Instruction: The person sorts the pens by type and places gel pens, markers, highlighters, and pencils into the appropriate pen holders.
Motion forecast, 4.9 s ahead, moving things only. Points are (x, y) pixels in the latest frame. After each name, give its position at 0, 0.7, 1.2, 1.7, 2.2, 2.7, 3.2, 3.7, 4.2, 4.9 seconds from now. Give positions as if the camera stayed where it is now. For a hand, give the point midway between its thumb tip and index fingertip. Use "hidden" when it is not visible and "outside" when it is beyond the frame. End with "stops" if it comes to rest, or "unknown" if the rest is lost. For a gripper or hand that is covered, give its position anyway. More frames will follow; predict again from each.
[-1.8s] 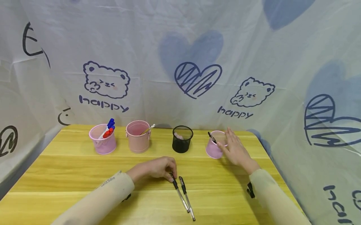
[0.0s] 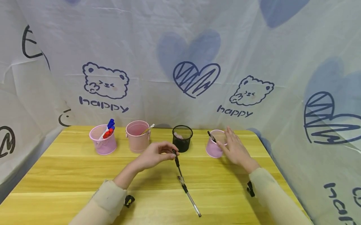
black gel pen with clear barrel: (179, 169) (193, 140) (207, 125) (213, 128) (214, 134) (215, 136) (214, 136) (214, 136) hidden hidden
left hand: (176, 152) (187, 126) (199, 112) (207, 115) (208, 123) (208, 128) (207, 129) (202, 128) (188, 137) (185, 159)

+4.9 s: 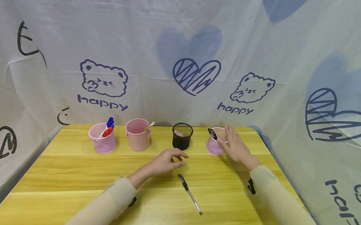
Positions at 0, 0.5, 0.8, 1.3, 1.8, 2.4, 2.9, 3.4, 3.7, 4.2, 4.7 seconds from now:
black gel pen with clear barrel: (190, 194) (190, 194) (191, 194) (190, 194) (192, 190) (191, 181) (192, 166) (196, 148) (201, 136) (208, 126) (212, 132)
left hand: (185, 158) (186, 175) (185, 179) (184, 181) (185, 177) (184, 169) (185, 157) (190, 140) (194, 129) (200, 120) (206, 127)

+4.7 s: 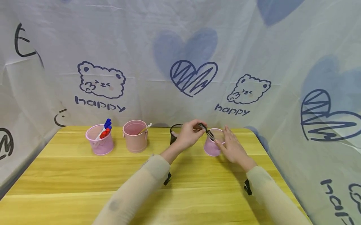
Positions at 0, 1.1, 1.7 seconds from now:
left hand: (204, 127) (208, 133) (208, 134)

